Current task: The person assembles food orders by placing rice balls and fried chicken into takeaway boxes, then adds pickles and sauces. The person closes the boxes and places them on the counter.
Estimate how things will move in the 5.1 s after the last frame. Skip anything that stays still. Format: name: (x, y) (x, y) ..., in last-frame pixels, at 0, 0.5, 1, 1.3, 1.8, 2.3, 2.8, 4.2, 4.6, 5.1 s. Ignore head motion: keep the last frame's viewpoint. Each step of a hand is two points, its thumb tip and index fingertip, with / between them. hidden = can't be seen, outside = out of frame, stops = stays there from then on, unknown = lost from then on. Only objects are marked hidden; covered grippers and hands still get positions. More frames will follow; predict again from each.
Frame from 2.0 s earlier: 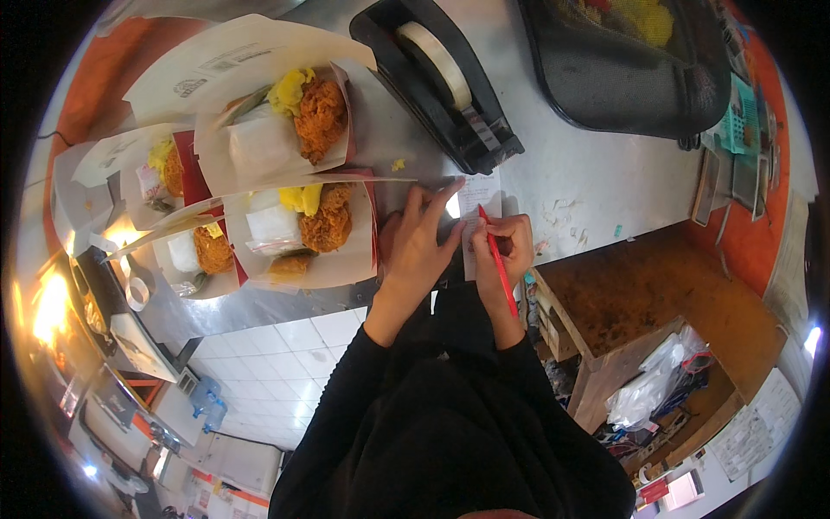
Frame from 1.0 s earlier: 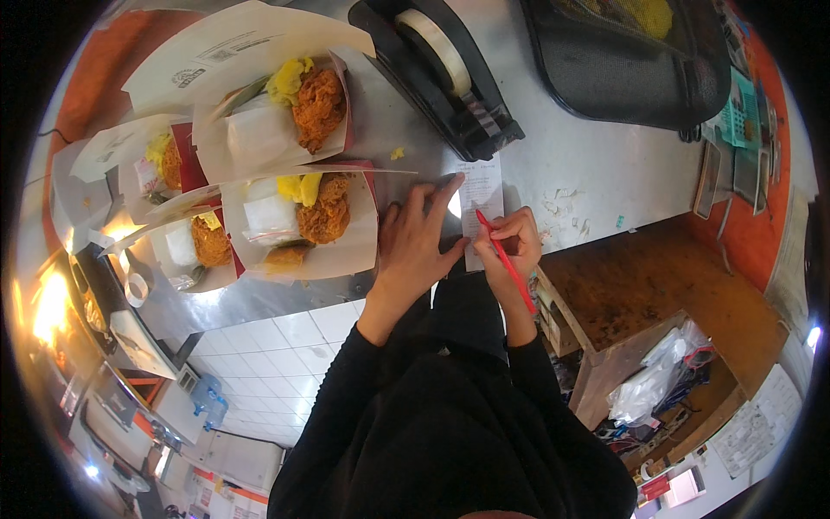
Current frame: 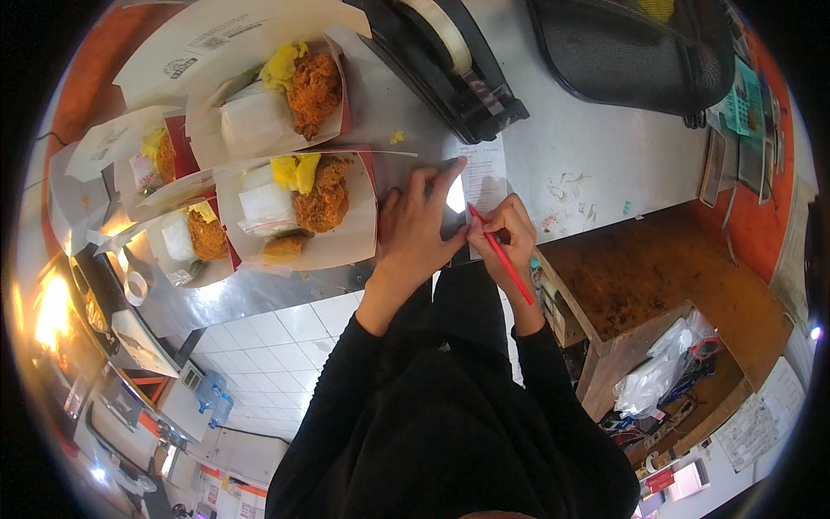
red pen: (502, 256) (503, 258) (505, 261) (506, 263) (516, 276) (506, 269) (508, 277) (522, 175) (494, 158) (494, 158)
left hand: (462, 225)/(459, 162) (462, 224)/(459, 161) (463, 225)/(460, 161) (464, 227)/(461, 161) (462, 231)/(460, 162) (461, 238)/(460, 163) (462, 242)/(460, 163) (459, 242)/(457, 160) (515, 240)/(499, 183) (660, 126)/(634, 107)
right hand: (472, 224)/(493, 231) (472, 226)/(494, 233) (475, 228)/(496, 237) (477, 228)/(497, 238) (486, 242)/(506, 253) (482, 238)/(499, 249) (478, 245)/(498, 255) (532, 182)/(533, 168) (724, 166)/(728, 176) unknown

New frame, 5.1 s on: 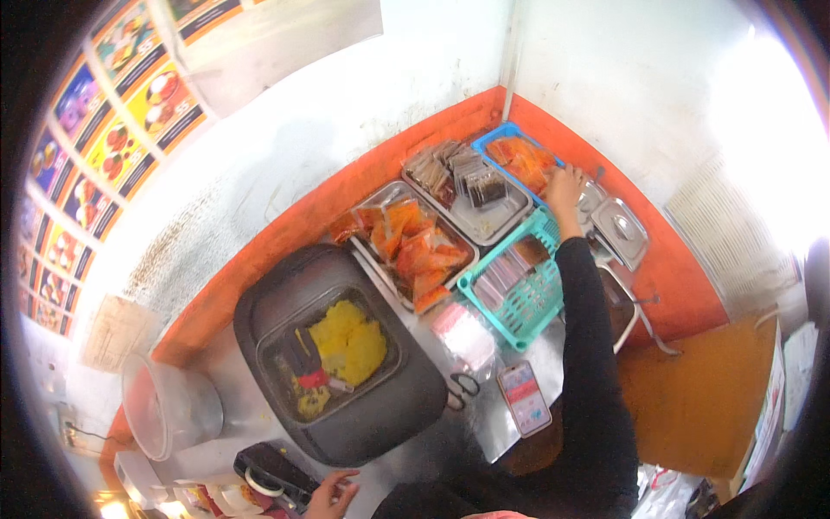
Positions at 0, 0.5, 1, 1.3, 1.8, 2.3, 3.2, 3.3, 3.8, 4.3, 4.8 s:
orange sauce packet: hidden hidden hidden hidden hidden (331, 501) outside outside (178, 512) (199, 511) (199, 511)
takeaway box with chicken and rice: (240, 498) (240, 498) (240, 498) (240, 498) (240, 498) (240, 498) (240, 498) (240, 498) (240, 498) (240, 498) outside
left hand: (356, 486)/(352, 474) (306, 423)/(315, 422) (296, 423)/(307, 426) (298, 423)/(307, 426) (315, 417)/(313, 416) outside/(298, 517) outside outside outside outside outside/(234, 512)
right hand: (550, 179)/(550, 172) (547, 151)/(542, 144) (547, 145)/(546, 144) (530, 169)/(531, 171) (540, 145)/(536, 140) (338, 498)/(320, 506) outside outside (171, 509)/(168, 503) (161, 505)/(153, 493) outside

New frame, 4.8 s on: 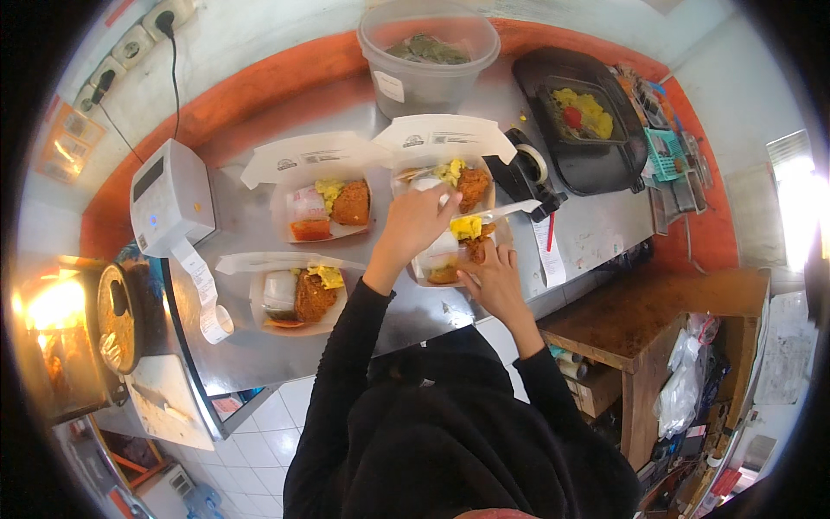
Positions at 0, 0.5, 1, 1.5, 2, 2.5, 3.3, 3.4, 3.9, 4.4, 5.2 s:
takeaway box with chicken and rice: (454, 250) (459, 254) (466, 264) (469, 266) (469, 262) (465, 261) (465, 261) (465, 261) (465, 261) (465, 261) hidden
takeaway box with chicken and rice: (444, 186) (444, 186) (444, 186) (444, 186) (444, 186) (444, 186) (444, 186) (444, 186) (444, 186) (459, 189) (476, 256)
left hand: (453, 211)/(450, 203) (439, 256)/(422, 229) (418, 260)/(423, 266) (456, 295)/(464, 252) (468, 301)/(471, 250) (466, 297)/(473, 252) (464, 296)/(473, 250) (464, 297)/(474, 251) (413, 219)/(391, 205) (413, 199)/(405, 188) (458, 270)/(443, 230)
right hand: (463, 275)/(463, 263) (501, 242)/(508, 227) (509, 230)/(504, 237) (498, 283)/(482, 245) (497, 286)/(475, 271) (557, 193)/(552, 196) (479, 292)/(476, 289) (479, 292)/(480, 287) (497, 215)/(498, 209) (512, 197)/(515, 203) (557, 249)/(558, 230)

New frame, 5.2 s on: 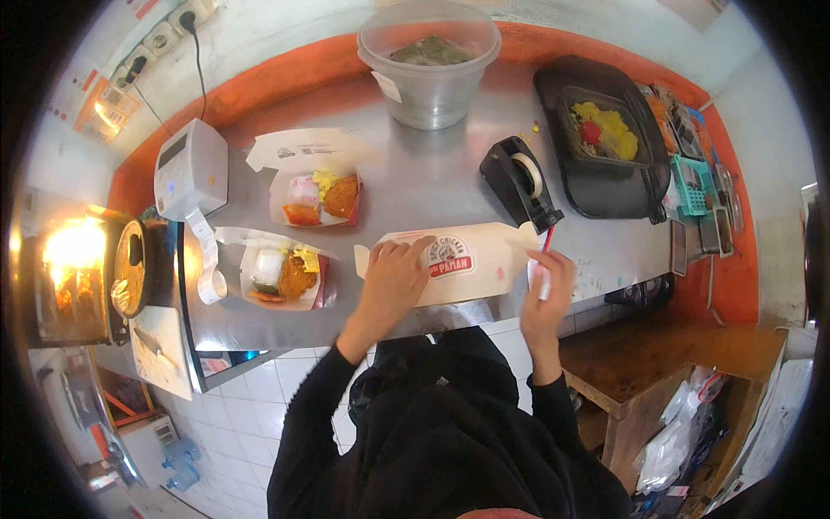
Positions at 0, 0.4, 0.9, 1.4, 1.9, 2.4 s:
left hand: (426, 274)/(420, 231) (396, 267)/(393, 251) (417, 283)/(415, 239) (441, 310)/(458, 258) (443, 301)/(460, 261) (441, 303)/(460, 260)
right hand: (533, 269)/(539, 249) (501, 247)/(503, 253) (487, 277)/(491, 236) (486, 293)/(465, 269) (568, 212)/(562, 215) (562, 244)/(560, 246)

